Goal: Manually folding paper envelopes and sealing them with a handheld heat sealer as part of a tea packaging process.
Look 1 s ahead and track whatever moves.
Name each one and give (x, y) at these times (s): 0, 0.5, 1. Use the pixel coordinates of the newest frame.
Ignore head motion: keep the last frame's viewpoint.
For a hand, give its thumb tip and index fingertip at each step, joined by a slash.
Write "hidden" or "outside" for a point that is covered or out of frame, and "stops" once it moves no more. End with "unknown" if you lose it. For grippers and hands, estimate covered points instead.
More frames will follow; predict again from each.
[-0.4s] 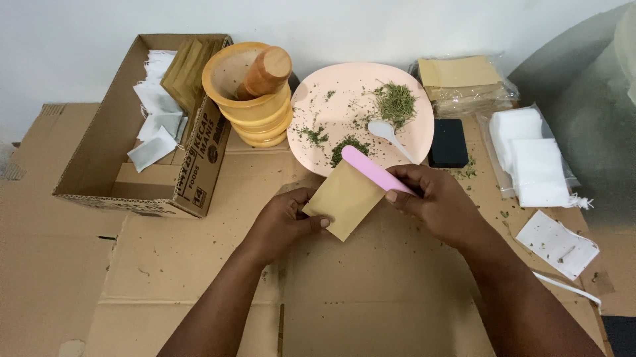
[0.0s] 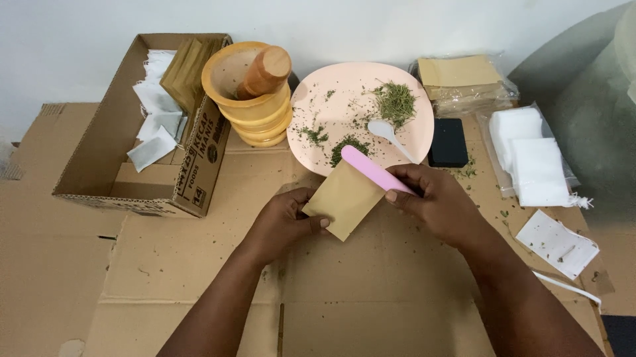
brown paper envelope: (344, 198) (343, 190) (335, 185)
pink handheld heat sealer: (378, 173) (450, 131) (474, 139)
left hand: (332, 220)/(332, 199) (327, 217)/(328, 203) (321, 213)/(325, 200)
right hand: (391, 195)/(385, 175) (447, 160)/(460, 132) (475, 161)/(492, 155)

